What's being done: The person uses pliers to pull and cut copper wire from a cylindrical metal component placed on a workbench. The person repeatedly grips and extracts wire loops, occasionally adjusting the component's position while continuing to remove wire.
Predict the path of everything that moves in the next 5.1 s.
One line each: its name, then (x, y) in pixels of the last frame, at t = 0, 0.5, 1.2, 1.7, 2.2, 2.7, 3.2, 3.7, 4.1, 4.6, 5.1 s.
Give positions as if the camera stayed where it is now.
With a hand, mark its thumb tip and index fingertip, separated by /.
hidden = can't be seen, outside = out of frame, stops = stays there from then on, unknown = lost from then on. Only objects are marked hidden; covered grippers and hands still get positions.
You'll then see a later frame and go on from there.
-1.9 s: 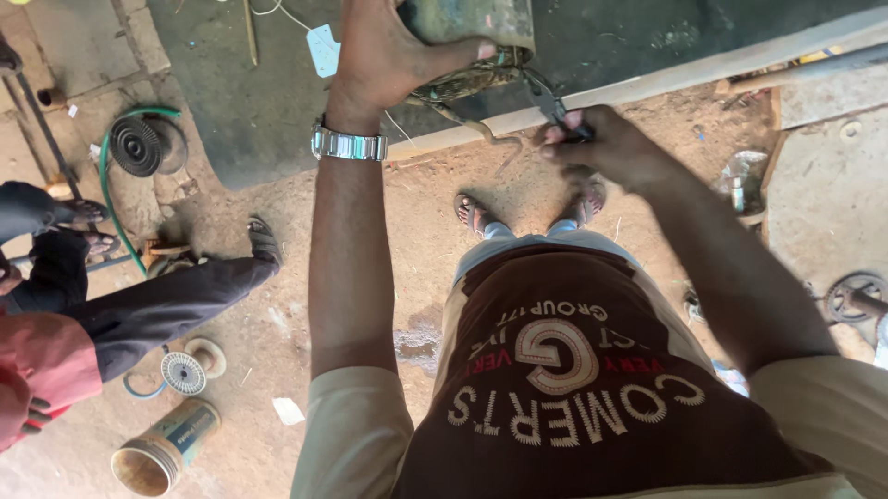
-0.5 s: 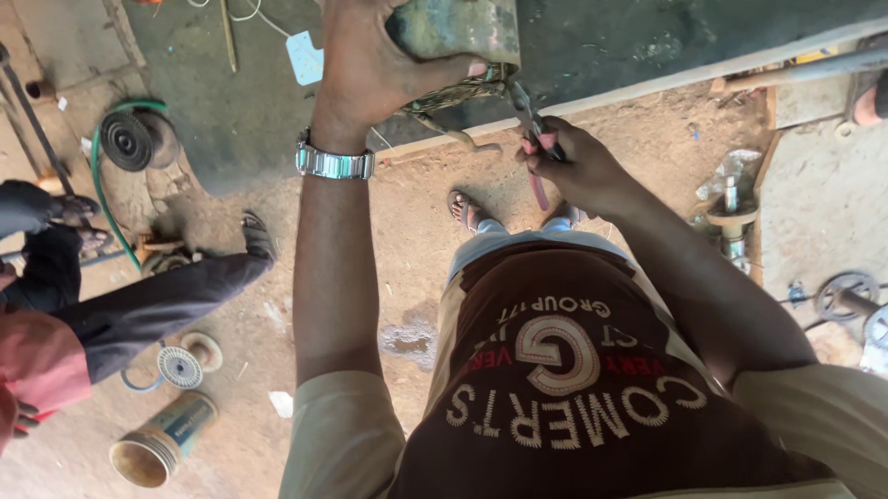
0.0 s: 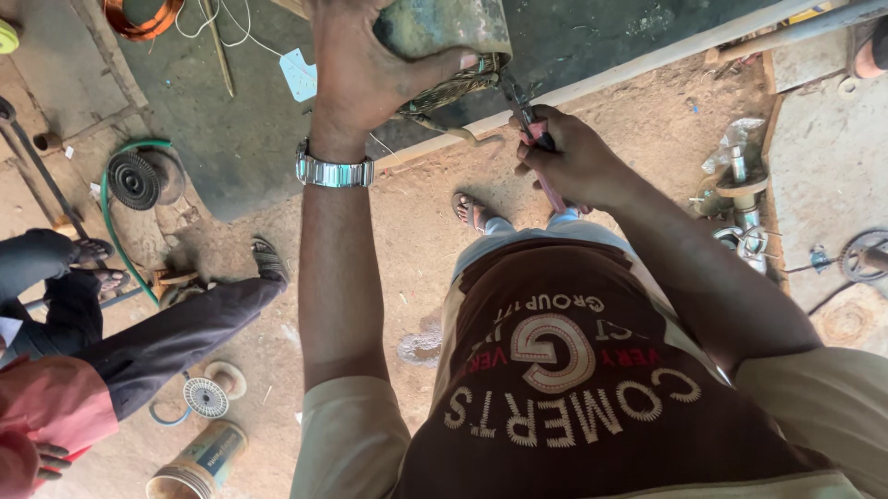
cylindrical metal motor stator: (447, 10) outside outside outside outside outside outside outside outside outside outside
pliers with pink handles: (531, 130) (547, 120) (600, 114) (658, 94) (695, 96) (692, 65) (722, 61) (736, 36) (781, 0) (752, 33) (749, 40)
right hand: (523, 153)/(523, 140) (534, 142)/(528, 132) (591, 132)/(578, 114) (654, 119)/(634, 104) (692, 123)/(666, 103) (691, 100)/(680, 86) (713, 85)/(702, 72) (748, 59)/(746, 28) (811, 15)/outside (783, 51)/(758, 23) (769, 63)/(754, 17)

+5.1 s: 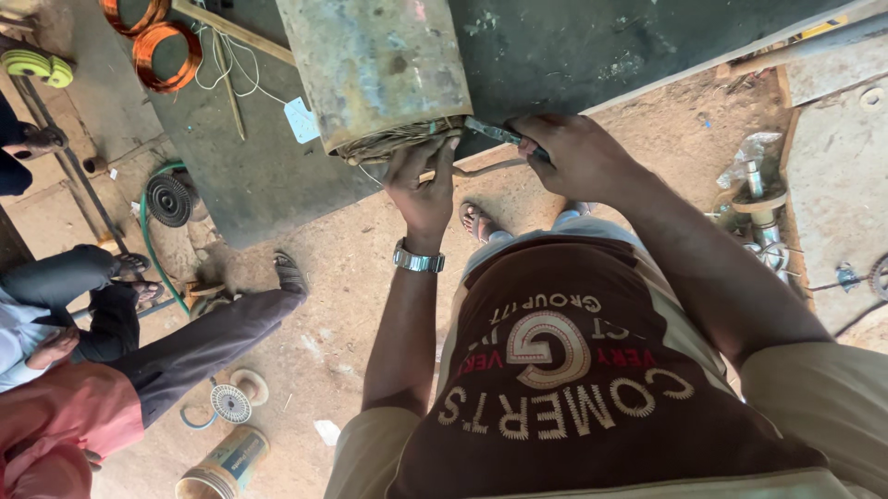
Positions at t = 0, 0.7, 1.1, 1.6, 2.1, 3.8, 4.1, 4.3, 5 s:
cylindrical metal motor stator: (377, 58) (416, 48) (407, 49) (416, 68) (416, 68) (489, 25) (445, 75) (428, 119) (510, 46)
pliers with pink handles: (513, 140) (537, 138) (565, 179) (604, 153) (575, 161) (355, 80) (383, 38) (380, 5) (509, 30)
dirty sleeved wire strand: (472, 172) (472, 172) (472, 172) (472, 172) (472, 172) (464, 164) (498, 200) (505, 224) (412, 226)
left hand: (452, 144)/(441, 135) (459, 121)/(450, 131) (453, 122)/(446, 116) (435, 171)/(424, 173) (414, 148)/(363, 126) (481, 193)/(482, 198) (512, 253)/(511, 246) (514, 288)/(507, 289) (412, 276)/(409, 279)
right hand: (532, 157)/(513, 123) (545, 154)/(538, 132) (565, 196)/(558, 182) (588, 161)/(583, 136) (575, 201)/(562, 172) (411, 69)/(367, 71) (416, 65)/(384, 38) (428, 18)/outside (496, 68)/outside

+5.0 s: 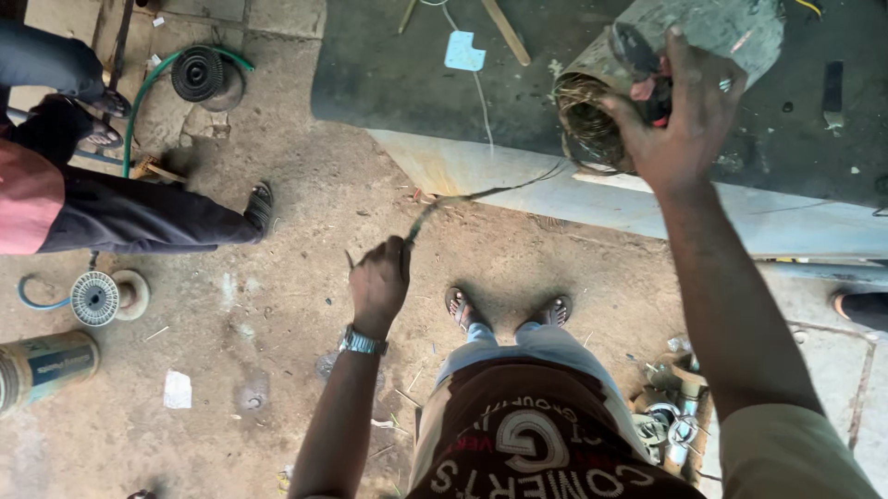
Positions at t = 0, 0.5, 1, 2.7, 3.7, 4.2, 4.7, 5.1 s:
cylindrical metal motor stator: (680, 62) (731, 68) (733, 69) (622, 18) hidden hidden outside outside
pliers with pink handles: (648, 76) (681, 128) (706, 146) hidden hidden hidden hidden (763, 258)
dirty sleeved wire strand: (437, 204) (654, 112) stops
left hand: (407, 247)/(402, 250) (500, 180)/(489, 126) (602, 116)/(703, 88) (576, 116)/(625, 28) unknown
right hand: (612, 103)/(672, 43) (620, 133)/(719, 86) (682, 141)/(740, 116) (745, 93)/(759, 103) unknown

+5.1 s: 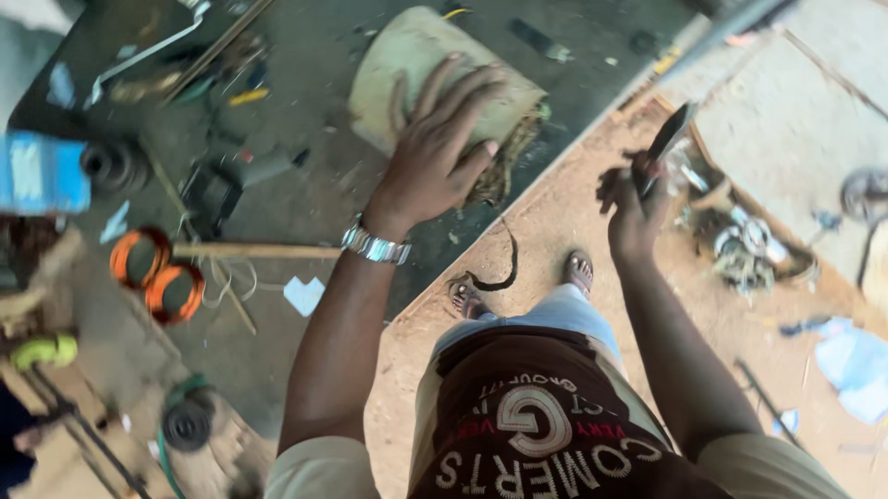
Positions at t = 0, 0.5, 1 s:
cylindrical metal motor stator: (444, 104) (494, 131) (515, 120)
pliers with pink handles: (655, 155) (631, 273) (651, 270)
left hand: (497, 148)/(502, 85) (566, 185)/(555, 84) (535, 165)/(538, 75)
right hand: (628, 169)/(633, 156) (623, 285)/(625, 271) (638, 284)/(644, 270)

